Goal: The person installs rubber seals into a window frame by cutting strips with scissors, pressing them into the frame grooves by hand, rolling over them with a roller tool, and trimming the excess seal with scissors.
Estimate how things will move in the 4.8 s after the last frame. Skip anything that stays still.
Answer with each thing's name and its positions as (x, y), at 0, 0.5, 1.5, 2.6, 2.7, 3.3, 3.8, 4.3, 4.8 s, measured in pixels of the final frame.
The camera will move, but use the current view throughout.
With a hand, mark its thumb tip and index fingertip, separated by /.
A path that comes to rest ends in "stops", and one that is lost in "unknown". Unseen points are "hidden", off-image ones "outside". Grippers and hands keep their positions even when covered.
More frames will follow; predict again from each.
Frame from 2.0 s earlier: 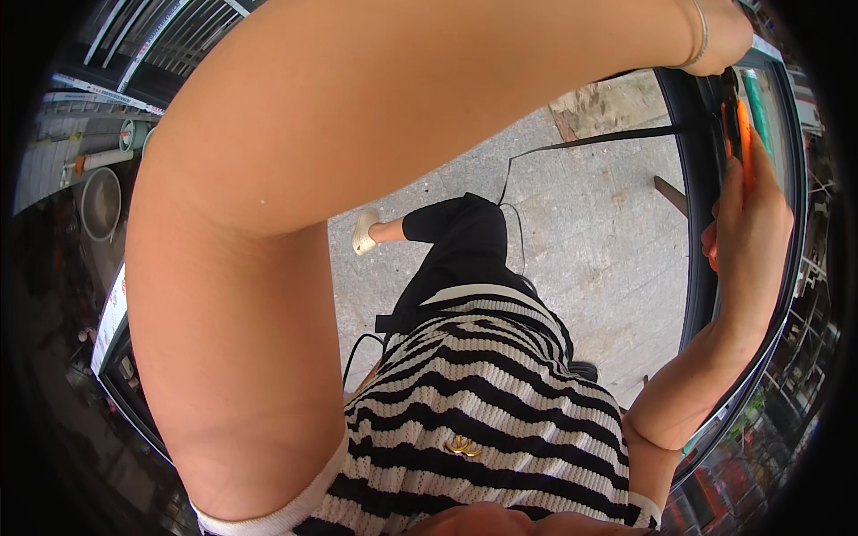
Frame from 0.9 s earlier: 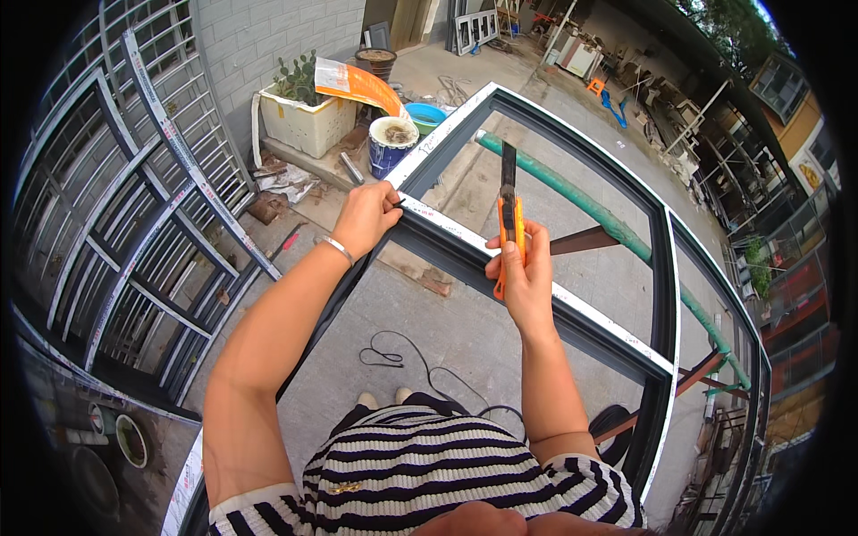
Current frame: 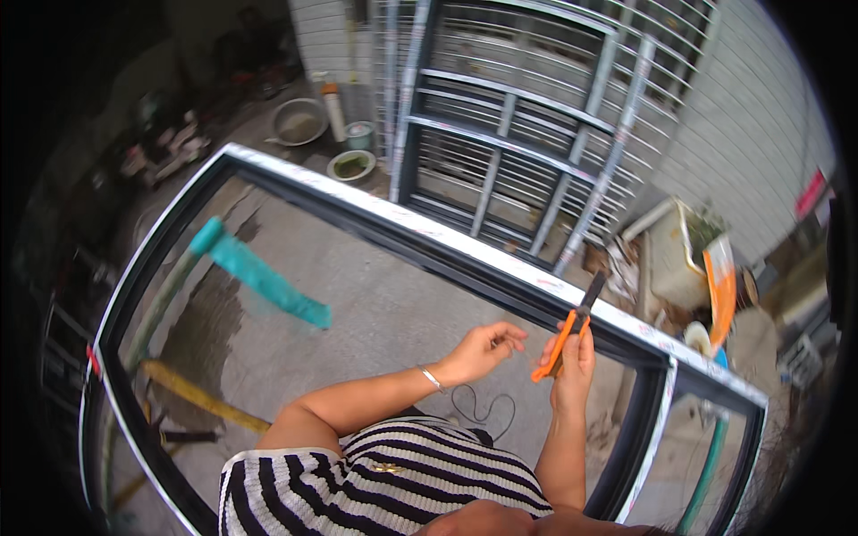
orange-handled scissors: (571, 327) (449, 306) (689, 402) hidden hidden (694, 398) stops
red roller tool: (94, 360) hidden hidden (98, 321) (102, 323) (276, 165) (404, 225) (394, 216) (398, 231)
black rubber seal strip: (469, 277) (469, 277) (469, 277) (469, 277) (469, 277) (469, 277) (440, 259) (455, 265) (462, 270)
left hand: (514, 355)/(526, 348) (392, 355)/(398, 350) (382, 366)/(388, 366) (102, 346)/(105, 359) (100, 357)/(102, 367) (389, 294)/(386, 282) (439, 255)/(445, 274) (459, 267)/(465, 288) (463, 269)/(471, 287)
right hand: (580, 333)/(562, 327) (453, 298)/(441, 315) (696, 381)/(699, 404) (361, 279)/(350, 261) (359, 280)/(349, 265) (380, 249)/(387, 231) (476, 273)/(481, 259) (457, 251)/(472, 244) (452, 258)/(467, 250)

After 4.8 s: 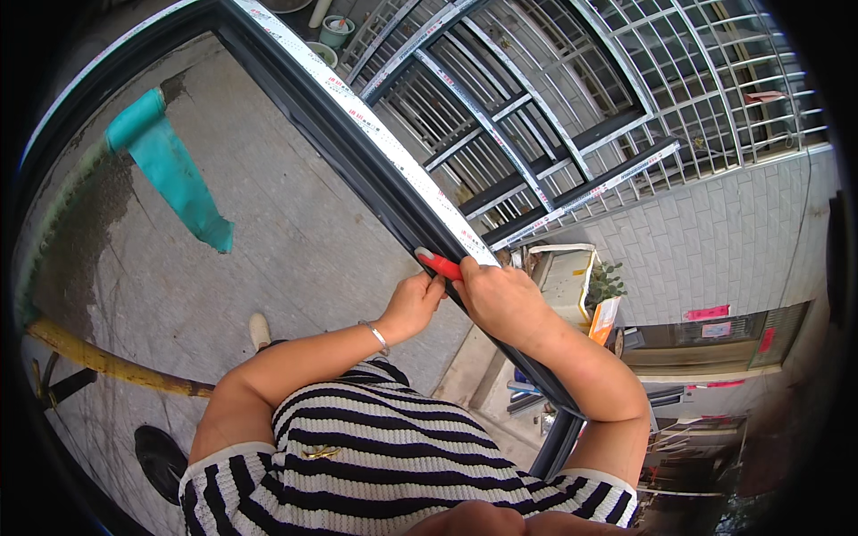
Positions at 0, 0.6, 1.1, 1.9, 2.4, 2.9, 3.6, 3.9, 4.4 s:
red roller tool: (442, 265) (410, 227) (366, 175) (315, 114) (280, 85) (255, 62) (281, 65) (281, 73) (262, 54)
black rubber seal strip: (437, 275) (438, 277) (441, 276) (445, 277) (444, 277) (443, 276) (314, 112) stops
left hand: (441, 277)/(440, 295) (448, 285)/(445, 295) (454, 282)/(449, 299) (459, 284)/(450, 305) (459, 287)/(450, 306) (466, 288)/(454, 309) (296, 109)/(304, 120) (306, 106)/(303, 125) (308, 111)/(308, 122)
right hand: (459, 284)/(478, 281) (429, 248)/(447, 243) (383, 188)/(405, 189) (329, 127)/(350, 128) (301, 97)/(312, 97) (272, 76)/(281, 76) (301, 66)/(321, 60) (298, 70)/(318, 65) (278, 51)/(297, 47)

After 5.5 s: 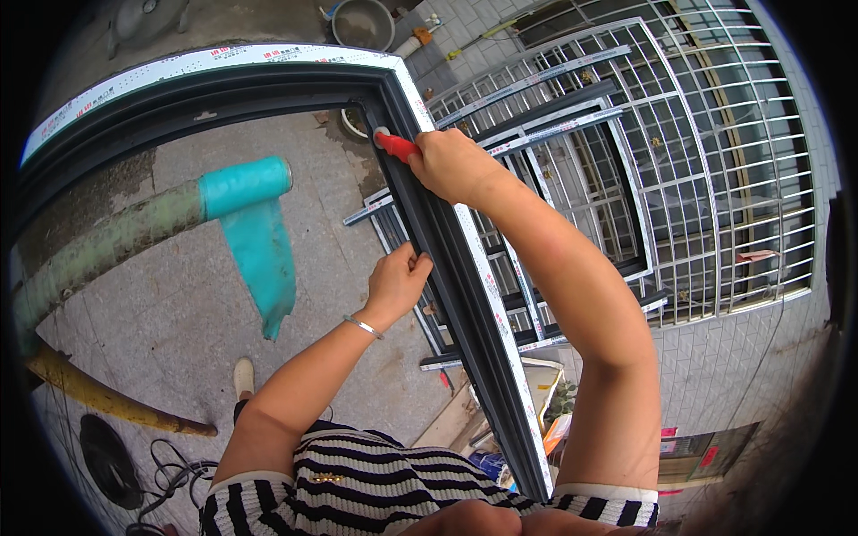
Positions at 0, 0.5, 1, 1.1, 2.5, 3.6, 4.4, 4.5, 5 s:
red roller tool: (398, 146) (383, 114) (429, 234) (437, 260) (529, 491) (523, 482) (523, 479) (519, 473) (515, 459)
black rubber seal strip: (428, 263) (426, 263) (439, 318) (443, 333) (504, 482) (503, 481) (496, 470) stops
left hand: (426, 256)/(415, 270) (426, 258)/(413, 272) (439, 316)/(422, 331) (445, 331)/(427, 344) (507, 485)/(498, 489) (506, 484)/(498, 490) (500, 469)/(492, 477) stops
right hand: (416, 158)/(427, 165) (405, 131)/(411, 141) (443, 254)/(454, 253) (453, 280)/(464, 278) (533, 502)/(540, 499) (529, 494)/(536, 489) (529, 490)/(537, 487) (526, 485)/(534, 482) (523, 472)/(531, 470)

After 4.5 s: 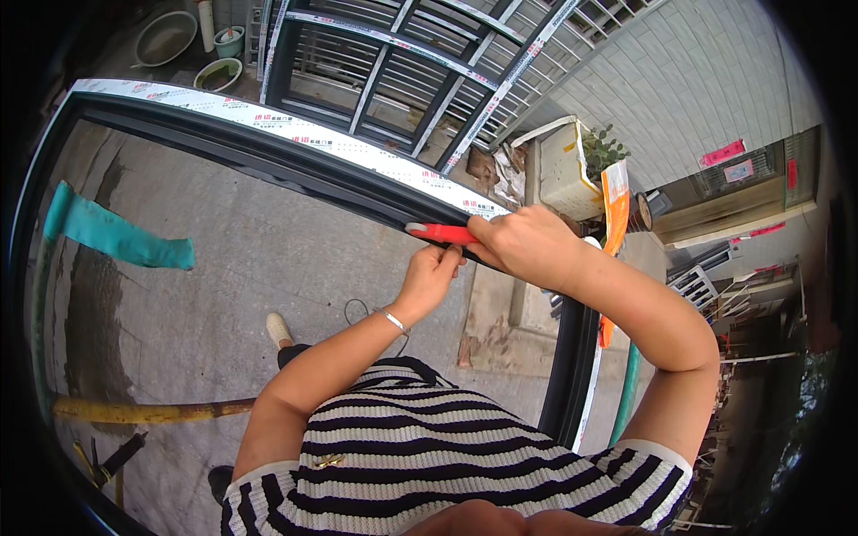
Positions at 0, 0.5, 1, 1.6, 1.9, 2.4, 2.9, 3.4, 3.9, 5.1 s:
red roller tool: (445, 233) (399, 212) (337, 187) (330, 187) (609, 84) (569, 363) (534, 371) (528, 364) (510, 357) (490, 353)
black rubber seal strip: (454, 249) (456, 250) (451, 242) (438, 238) (498, 265) (525, 278) (537, 282) (534, 282) (512, 270) (495, 261)
left hand: (456, 248)/(460, 266) (456, 245)/(457, 264) (452, 237)/(452, 258) (442, 235)/(442, 260) (498, 265)/(490, 284) (526, 278)/(515, 294) (542, 284)/(535, 297) (533, 282)/(526, 297) (512, 269)/(504, 291) (494, 258)/(482, 277)
right hand: (475, 249)/(492, 238) (434, 227)/(454, 216) (365, 198)/(387, 184) (361, 194)/(383, 177) (630, 143)/(625, 150) (556, 377)/(547, 373) (518, 386)/(517, 382) (511, 380)/(510, 377) (497, 373)/(495, 370) (476, 370)/(473, 368)

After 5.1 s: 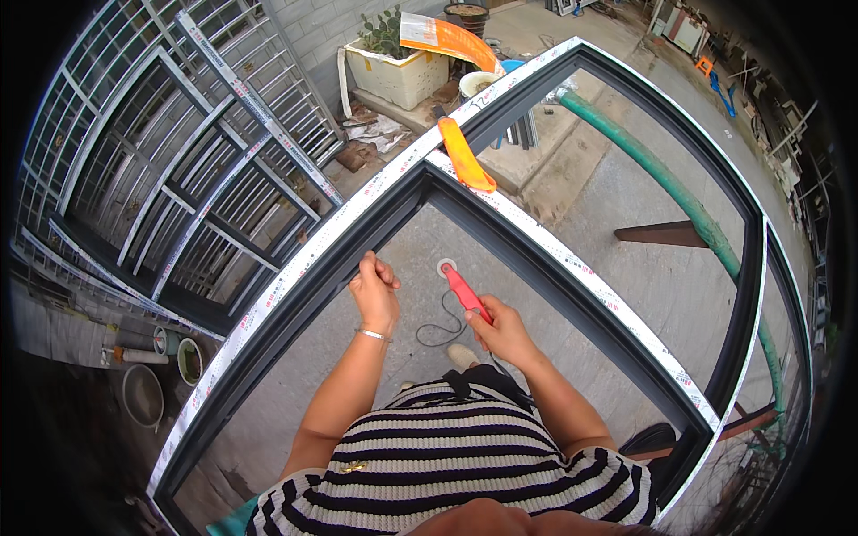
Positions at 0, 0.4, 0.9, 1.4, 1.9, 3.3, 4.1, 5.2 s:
red roller tool: (463, 291) (472, 295) (480, 299) (487, 304) (485, 305) hidden (459, 301) (466, 308)
black rubber seal strip: (370, 252) (381, 220) (393, 208) (393, 209) (398, 203) (384, 199) (398, 206) (403, 205)
left hand: (367, 253)/(379, 271) (422, 223)/(423, 207) (409, 224)/(409, 216) (399, 232)/(399, 228) (400, 225)/(411, 198) (412, 218)/(408, 221) (401, 226)/(415, 196) (406, 223)/(421, 193)
right hand: (467, 315)/(470, 312) (475, 320)/(478, 318) (482, 322)/(485, 321) stops

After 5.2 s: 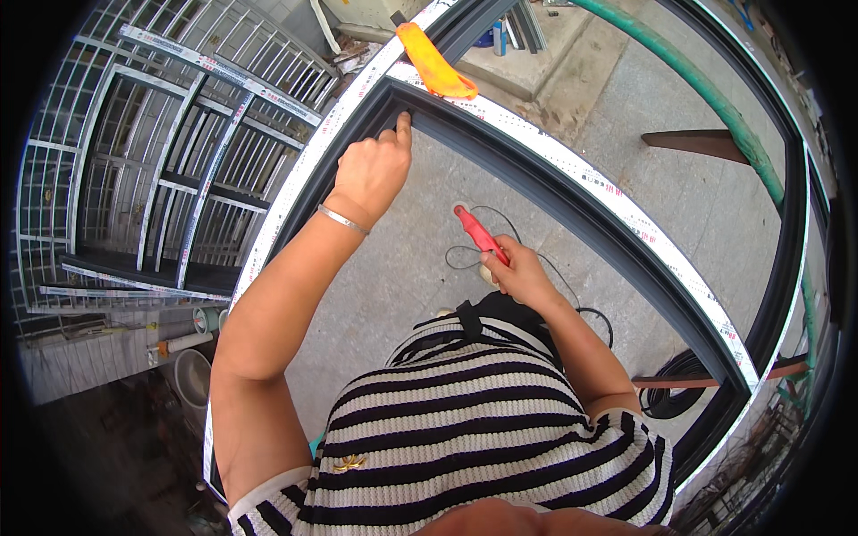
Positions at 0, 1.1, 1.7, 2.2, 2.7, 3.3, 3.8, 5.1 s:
red roller tool: (479, 234) (473, 235) (476, 232) (470, 237) (457, 157) (404, 98) (342, 199) (302, 261)
black rubber seal strip: (383, 131) (376, 125) (379, 129) (376, 154) (365, 195) stops
left hand: (390, 151)/(402, 114) (401, 137)/(401, 133) (396, 145)/(396, 129) (407, 149)/(404, 116) (387, 237)/(383, 226) (372, 330)/(369, 322) (370, 333)/(365, 324) (366, 343)/(360, 335)
right hand: (483, 257)/(487, 257) (477, 257)/(481, 257) (479, 254)/(484, 255) (476, 259)/(480, 258) (503, 161)/(492, 146) (415, 66)/(417, 63) (361, 158)/(354, 158) (316, 236)/(311, 226)

